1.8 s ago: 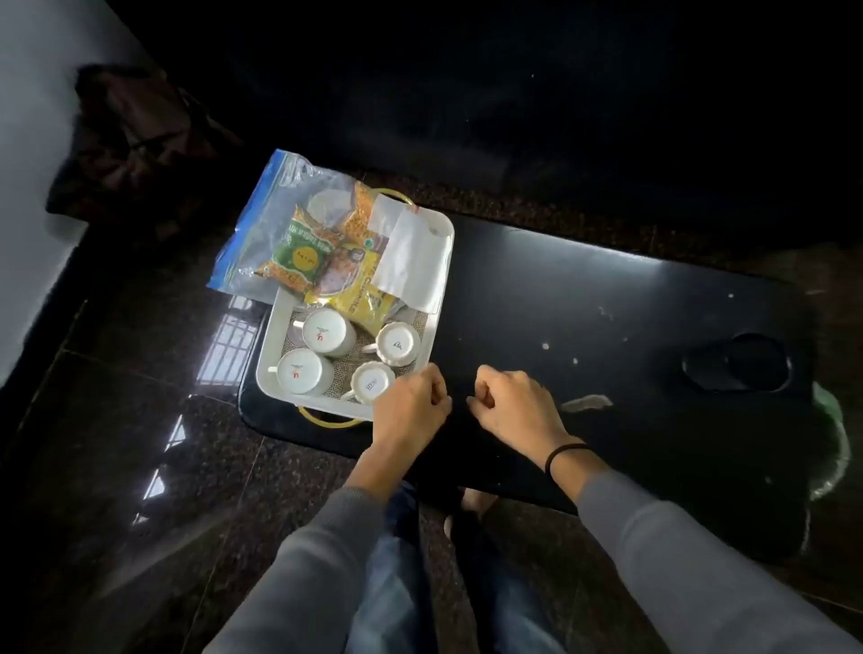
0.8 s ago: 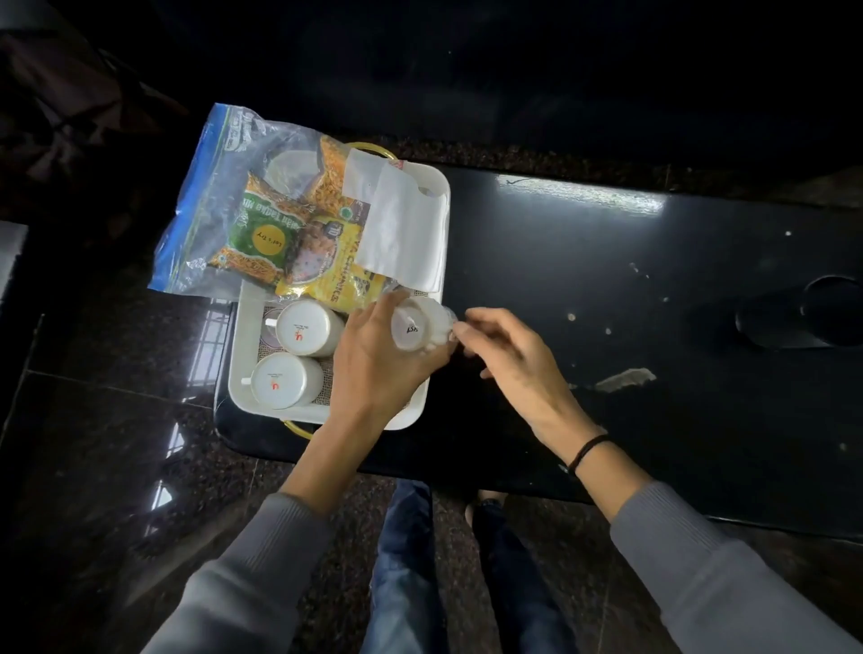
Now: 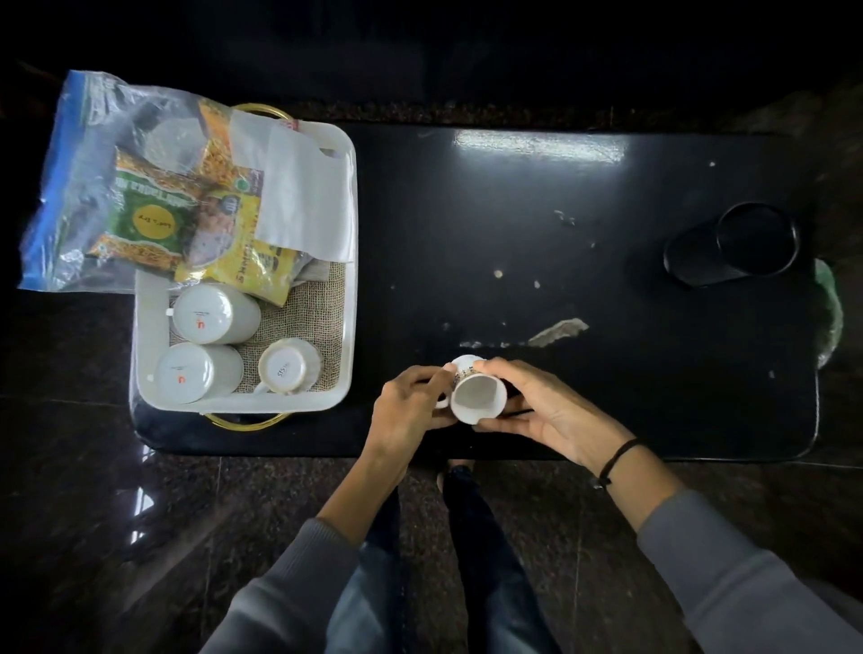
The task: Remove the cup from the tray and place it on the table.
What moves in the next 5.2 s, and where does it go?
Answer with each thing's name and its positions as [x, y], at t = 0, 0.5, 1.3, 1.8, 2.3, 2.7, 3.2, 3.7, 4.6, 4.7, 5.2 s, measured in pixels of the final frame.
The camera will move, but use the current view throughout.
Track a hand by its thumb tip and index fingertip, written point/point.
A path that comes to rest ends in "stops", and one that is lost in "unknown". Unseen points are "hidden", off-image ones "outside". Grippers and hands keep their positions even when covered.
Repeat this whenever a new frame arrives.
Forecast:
small patterned white teacup: [289, 365] [289, 365] [301, 361] [309, 353] [468, 343] [597, 375] [572, 392] [571, 392] [558, 382] stops
plain white mug: [216, 313] [216, 313] [216, 313] [216, 313] [216, 313] [216, 313] [216, 313] [216, 313] [236, 313] [235, 311] [256, 316]
left hand: [453, 366]/[456, 376] [436, 366]/[443, 376] [316, 375]/[290, 330] [336, 349]/[308, 333] [473, 323]/[468, 314] [531, 339]/[535, 335] [522, 353]/[532, 355] [507, 352]/[520, 352] [215, 315]/[217, 288] [220, 320]/[202, 271] [225, 321]/[220, 260]
right hand: [472, 367]/[472, 374] [471, 352]/[470, 371] [333, 358]/[340, 374] [341, 334]/[351, 345] [490, 317]/[478, 324] [577, 394]/[599, 346] [566, 423]/[567, 361] [542, 405]/[553, 350] [238, 326]/[234, 288] [224, 325]/[217, 286] [234, 314]/[231, 274]

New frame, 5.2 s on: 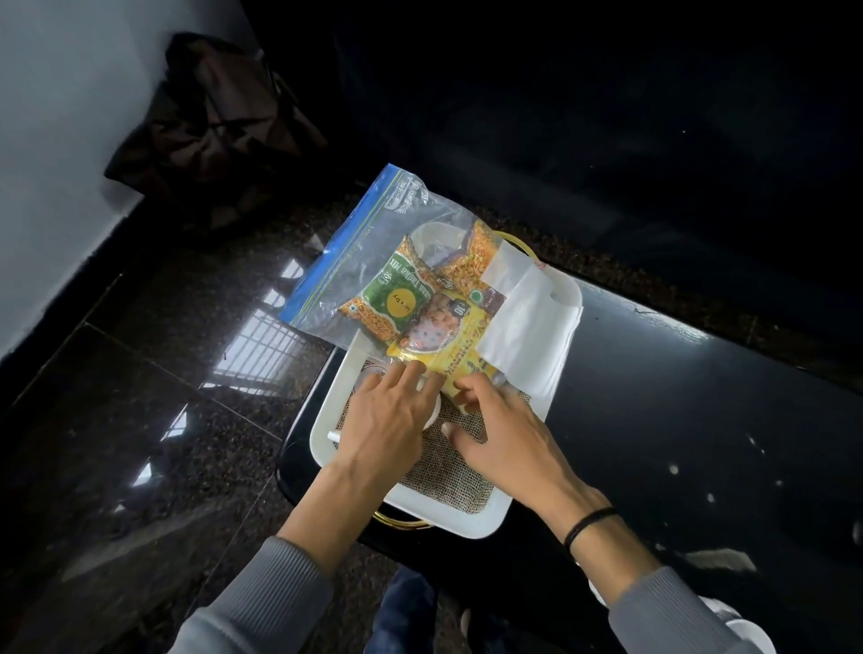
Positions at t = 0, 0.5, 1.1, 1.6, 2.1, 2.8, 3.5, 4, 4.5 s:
plain white mug: [429, 409] [448, 416] [592, 434] [677, 474] [653, 490] [640, 493] [644, 503] stops
plain white mug: [338, 437] [338, 437] [338, 437] [338, 437] [338, 437] [338, 437] [338, 437] [338, 437] [388, 445]
left hand: [422, 415]/[444, 360] [438, 417]/[470, 365] [637, 483]/[596, 414] [625, 437]/[621, 405] [630, 459]/[644, 462] [608, 483]/[615, 469] [579, 486]/[603, 455] [477, 446]/[486, 415] [395, 473]/[402, 416]
right hand: [444, 420]/[451, 379] [473, 432]/[490, 371] [656, 414]/[612, 422] [684, 508]/[702, 439] [673, 546]/[670, 468] [664, 545]/[678, 474] [671, 554]/[670, 468] [500, 477]/[501, 414] [427, 463]/[422, 422]

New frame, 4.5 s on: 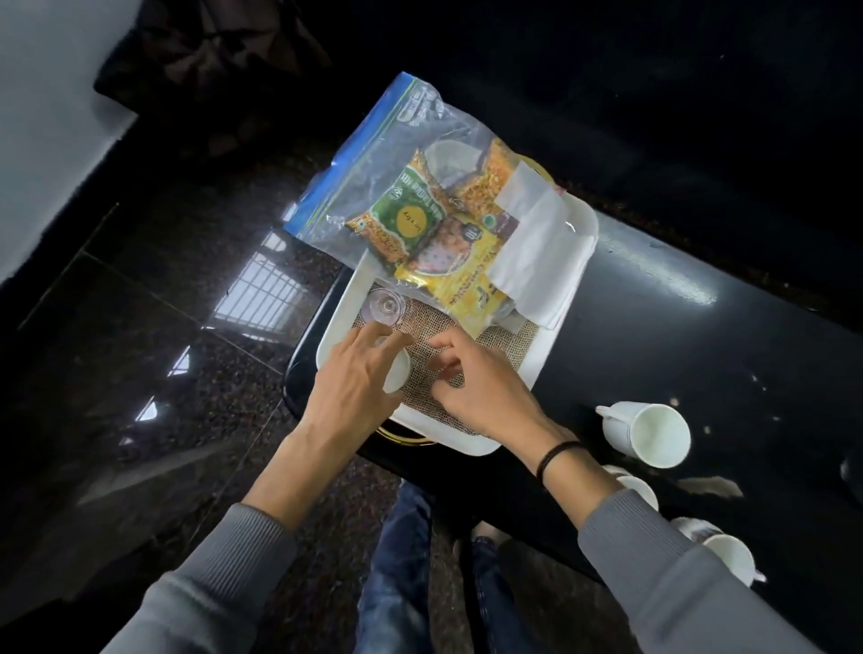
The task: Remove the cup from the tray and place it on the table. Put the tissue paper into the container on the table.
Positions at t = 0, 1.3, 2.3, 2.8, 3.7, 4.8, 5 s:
plain white mug: [394, 369] [798, 481] [732, 487] hidden hidden hidden [764, 500]
white tissue paper: [542, 256] [542, 256] [542, 256] [542, 256] [548, 251] [559, 255] [587, 266]
left hand: [401, 391]/[409, 337] [781, 464]/[772, 434] [713, 445]/[715, 436] [712, 414]/[715, 405] [540, 273]/[507, 217] [567, 192]/[545, 217] [572, 231]/[553, 221]
right hand: [433, 381]/[429, 343] [793, 508]/[850, 464] [710, 516]/[761, 466] [730, 439]/[749, 408] [548, 283]/[561, 254] [582, 242]/[573, 237] [612, 254]/[599, 253]

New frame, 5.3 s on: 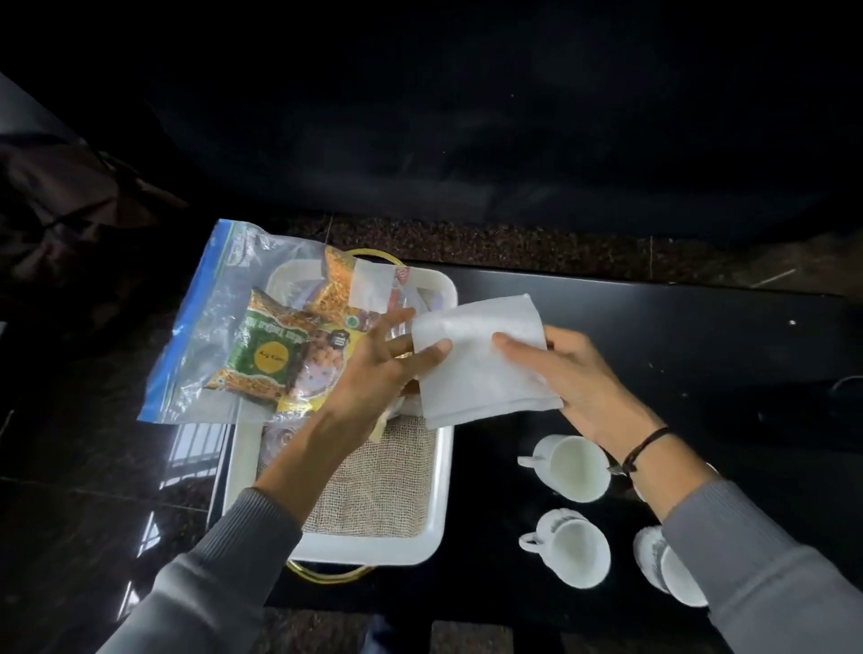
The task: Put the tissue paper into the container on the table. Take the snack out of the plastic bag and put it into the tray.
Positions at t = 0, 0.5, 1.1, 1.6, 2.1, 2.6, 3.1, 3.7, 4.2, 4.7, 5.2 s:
white tissue paper: [485, 360] [650, 372] outside outside [859, 405] [843, 404] stops
clear zip bag with blue seal: [270, 332] [270, 332] [270, 332] [270, 332] [270, 332] [270, 332] [270, 332] [297, 318] [329, 319] [327, 343] [345, 345]
green snack packet: [267, 351] [267, 351] [267, 351] [267, 351] [267, 351] [267, 351] [267, 351] [267, 351] [285, 350] [296, 350] [309, 350]
yellow snack packet: [324, 371] [324, 371] [324, 371] [324, 371] [324, 371] [324, 371] [324, 371] [324, 371] [338, 386] [326, 434] [357, 430]
left hand: [444, 344]/[420, 309] [611, 361]/[599, 323] [780, 391]/[777, 380] [795, 397]/[800, 392] [795, 400]/[798, 394] [793, 391]/[802, 385] [593, 390]/[588, 376] [268, 370]/[260, 349] [175, 325]/[177, 322] [214, 363]/[227, 377] [256, 356]/[262, 355]
right hand: [502, 336]/[491, 335] [687, 383]/[671, 357] outside outside outside outside [616, 400]/[620, 395] [332, 372]/[339, 370] [292, 366]/[296, 372] [187, 349]/[231, 347] [267, 354]/[295, 393]

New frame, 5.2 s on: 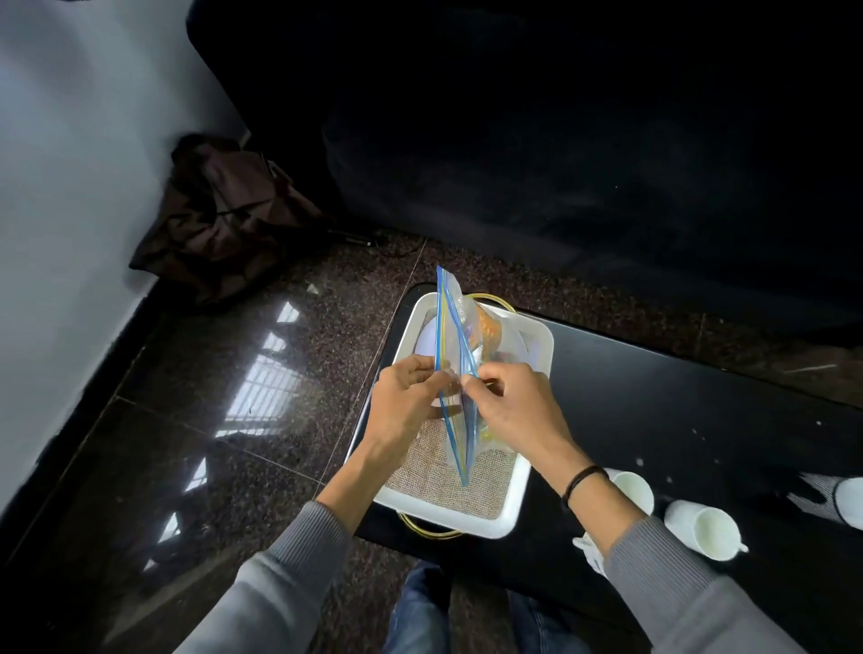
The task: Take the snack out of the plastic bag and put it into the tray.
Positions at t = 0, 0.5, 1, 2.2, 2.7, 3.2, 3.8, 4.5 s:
clear zip bag with blue seal: [467, 367] [459, 375] [468, 399] [479, 442] [480, 443] [454, 401] [417, 427] [443, 449]
green snack packet: [451, 368] [478, 374] [492, 402] [492, 437] [487, 444] [480, 454] [557, 386] [502, 360]
maroon and orange mixture snack packet: [487, 330] [474, 342] hidden [427, 432] [434, 455] [416, 431] [367, 453] [389, 470]
yellow snack packet: [488, 434] [499, 421] [499, 369] [474, 374] [478, 382] [423, 355] [373, 376] [407, 398]
left hand: [452, 374]/[452, 373] [380, 387]/[381, 372] [459, 349]/[446, 347] [442, 366]/[415, 379] [463, 380]/[438, 391] [404, 358]/[393, 376] [351, 376]/[341, 389] [379, 386]/[383, 404]
right hand: [466, 375]/[477, 404] [548, 359]/[552, 381] [540, 359]/[523, 353] [489, 419]/[524, 429] unknown

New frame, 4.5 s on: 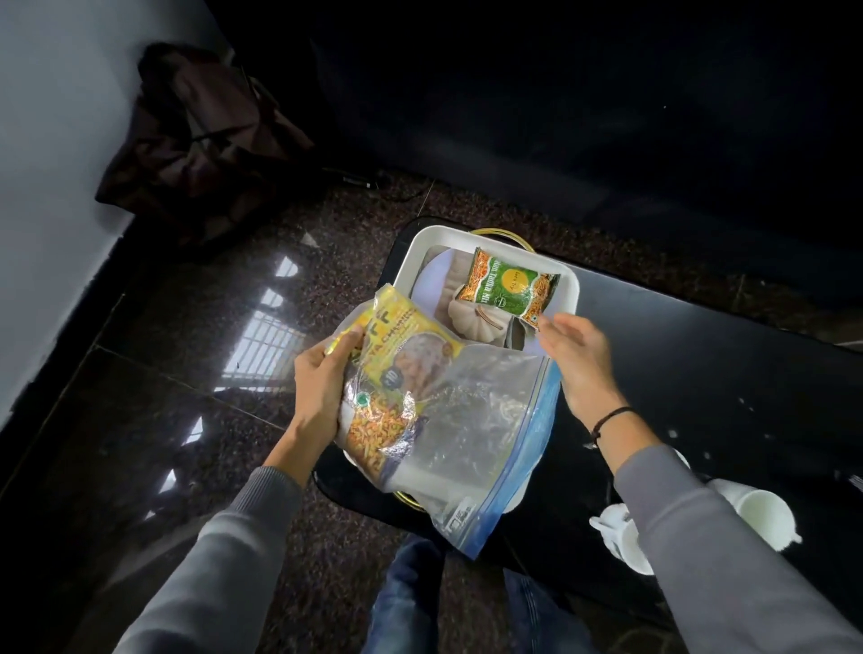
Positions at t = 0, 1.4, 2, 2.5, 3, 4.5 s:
clear zip bag with blue seal: [442, 411] [489, 375] [508, 347] [523, 360] [525, 370] [418, 469]
maroon and orange mixture snack packet: [376, 432] [453, 411] [493, 379] [487, 377] [494, 366] [493, 343]
yellow snack packet: [401, 351] [434, 328] [454, 307] [462, 306] [458, 300] [370, 415]
left hand: [363, 332]/[368, 353] [408, 343]/[409, 352] [425, 331]/[419, 333] [430, 332]/[436, 334] [433, 341]/[437, 334] [351, 392]/[353, 393]
right hand: [537, 320]/[547, 318] [483, 392]/[476, 386] [529, 370]/[532, 360] [557, 390]/[558, 386] [552, 415]/[538, 406] [517, 368]/[513, 358]

